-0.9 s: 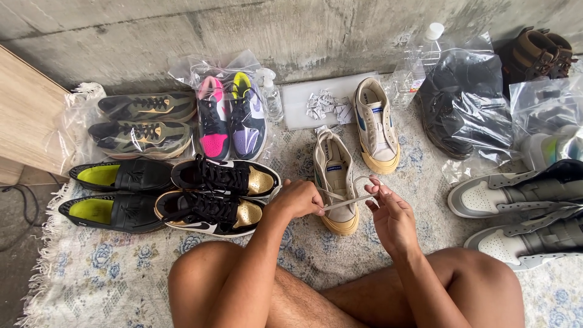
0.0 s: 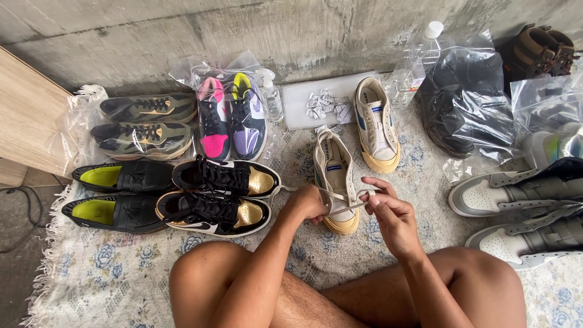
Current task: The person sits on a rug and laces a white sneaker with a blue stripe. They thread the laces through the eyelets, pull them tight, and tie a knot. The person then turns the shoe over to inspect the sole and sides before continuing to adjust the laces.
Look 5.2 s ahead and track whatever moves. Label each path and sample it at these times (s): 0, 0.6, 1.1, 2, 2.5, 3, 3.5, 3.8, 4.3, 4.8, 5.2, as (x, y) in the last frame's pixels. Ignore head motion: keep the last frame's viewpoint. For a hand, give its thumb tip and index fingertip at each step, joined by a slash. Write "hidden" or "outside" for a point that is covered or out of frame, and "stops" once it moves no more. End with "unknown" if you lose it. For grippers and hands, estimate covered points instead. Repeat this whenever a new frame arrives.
white shoelace: (346, 207) (350, 205) (354, 202) (355, 198) (358, 197) (365, 200) (366, 195) (366, 196) (371, 197) (383, 201) (368, 199)
left hand: (327, 213)/(322, 217) (325, 205)/(323, 208) (338, 186)/(332, 189) (346, 196)/(346, 204) (349, 198)/(348, 207) (362, 203)/(361, 210) (359, 193)/(358, 198) (362, 194)/(361, 199) (363, 205)/(365, 197) (380, 204)/(381, 212) (335, 212)/(333, 208)
right hand: (373, 199)/(363, 199) (371, 199)/(362, 202) (379, 194)/(370, 195) (366, 211)/(365, 192) (368, 201)/(369, 200) (367, 205)/(369, 201) (372, 203)/(376, 198) (370, 201)/(369, 198) (387, 195)/(385, 194) (395, 197)/(391, 197) (406, 192)/(403, 192)

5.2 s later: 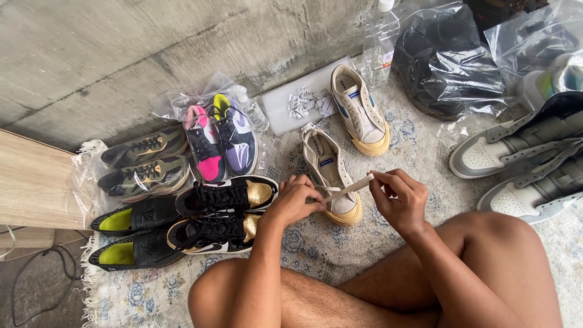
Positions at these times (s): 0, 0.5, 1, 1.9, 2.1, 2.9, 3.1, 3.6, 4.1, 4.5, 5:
white shoelace: (347, 190) (347, 189) (344, 190) (344, 192) (347, 191) (338, 192) (329, 189) (321, 194) (321, 215) (318, 212) (322, 216)
left hand: (322, 209)/(320, 205) (327, 195)/(321, 195) (326, 203)/(329, 208) (330, 201)/(330, 202) (331, 202)/(325, 200) (318, 209)/(322, 207) (326, 202)/(320, 205) (321, 213)/(319, 216) (308, 250)/(299, 247) (322, 208)/(321, 209) (323, 222)/(319, 222)
right hand: (376, 175)/(372, 176) (371, 179)/(369, 182) (369, 182)/(367, 184) (371, 185)/(369, 185) (374, 182)/(371, 183) (367, 212)/(370, 210) (348, 199)/(347, 192) (332, 202)/(333, 201) (336, 203)/(334, 201) (334, 209)/(335, 205) (347, 197)/(357, 196)

